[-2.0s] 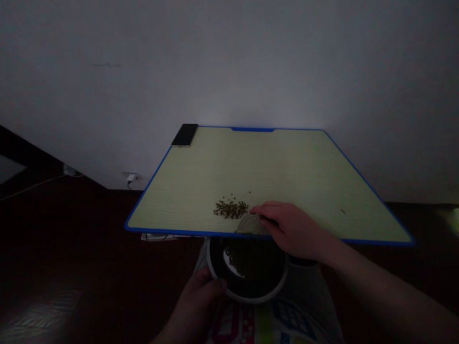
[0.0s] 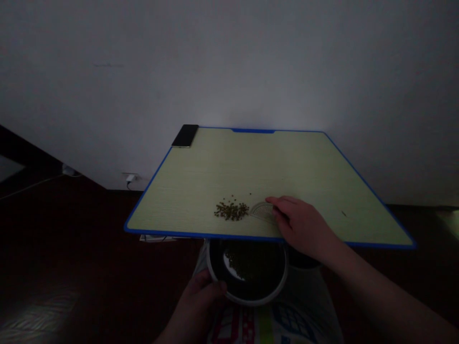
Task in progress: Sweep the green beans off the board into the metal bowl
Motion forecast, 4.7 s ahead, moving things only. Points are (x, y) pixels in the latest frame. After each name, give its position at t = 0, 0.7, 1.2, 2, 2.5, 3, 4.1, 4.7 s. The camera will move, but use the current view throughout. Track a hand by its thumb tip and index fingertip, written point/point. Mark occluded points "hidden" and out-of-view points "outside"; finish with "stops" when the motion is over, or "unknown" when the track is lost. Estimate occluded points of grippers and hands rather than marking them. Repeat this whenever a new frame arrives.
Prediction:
clear plastic protractor: (263, 212) (259, 209) (265, 216) (265, 213) (263, 211) (260, 209) (262, 221) (256, 218)
right hand: (275, 209)/(261, 202) (269, 205)/(253, 202) (275, 209)/(260, 207) (275, 207)/(261, 204) (273, 206)/(259, 203) (269, 204)/(254, 200) (270, 213)/(255, 214) (267, 212)/(252, 210)

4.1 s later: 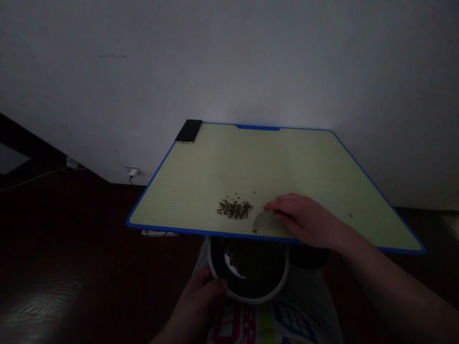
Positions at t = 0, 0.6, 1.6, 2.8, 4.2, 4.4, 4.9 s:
clear plastic protractor: (267, 221) (260, 217) (289, 231) (312, 220) (273, 198) (269, 201) (266, 203)
dark bowl with white rim: (249, 268) (249, 268) (240, 267) (217, 244) stops
shiny metal bowl with rice: (308, 258) (308, 258) (308, 258) (308, 258) (277, 272) (270, 272) (270, 276)
left hand: (232, 280)/(236, 269) (233, 280)/(236, 269) (223, 281)/(224, 269) (219, 265)/(207, 284) (257, 275)/(260, 270) (250, 277)/(252, 271) (249, 280)/(251, 273)
right hand: (276, 212)/(259, 213) (272, 211)/(256, 208) (301, 226)/(285, 223) (325, 219)/(312, 211) (283, 195)/(272, 188) (279, 197)/(266, 191) (276, 200)/(264, 193)

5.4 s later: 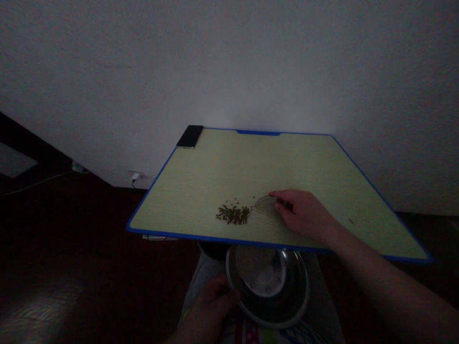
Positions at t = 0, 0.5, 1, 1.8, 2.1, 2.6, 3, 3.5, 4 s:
clear plastic protractor: (267, 205) (264, 208) (263, 212) (262, 214) stops
right hand: (276, 202)/(265, 196) (272, 205)/(260, 198) (272, 209)/(257, 205) (272, 211)/(258, 206) (270, 210)/(256, 207) (270, 211)/(255, 208) (271, 209)/(257, 205) (270, 213)/(254, 208) (268, 211)/(253, 206)

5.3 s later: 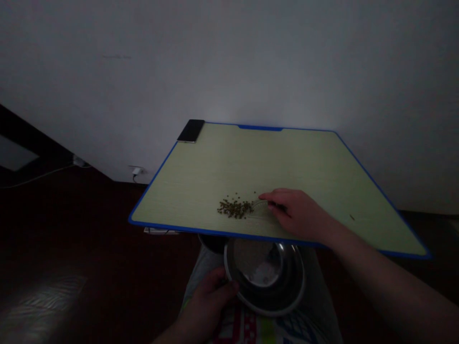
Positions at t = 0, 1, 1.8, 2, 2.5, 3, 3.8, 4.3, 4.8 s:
right hand: (270, 205)/(255, 199) (272, 208)/(257, 204) (270, 208)/(254, 205) (269, 208)/(254, 204) (274, 204)/(260, 199) (272, 208)/(257, 204) (276, 204)/(264, 197) (273, 201)/(261, 195) (275, 208)/(261, 203)

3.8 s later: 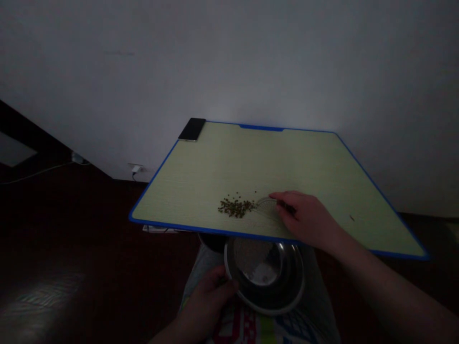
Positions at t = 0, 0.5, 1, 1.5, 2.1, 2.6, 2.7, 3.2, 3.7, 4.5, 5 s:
right hand: (278, 204)/(266, 197) (276, 201)/(263, 195) (277, 208)/(263, 203) (280, 206)/(265, 202) (280, 208)/(264, 205) (281, 204)/(267, 199) (280, 204)/(266, 199) (279, 207)/(265, 201) (271, 207)/(257, 202) (286, 209)/(272, 204) (272, 207)/(258, 202)

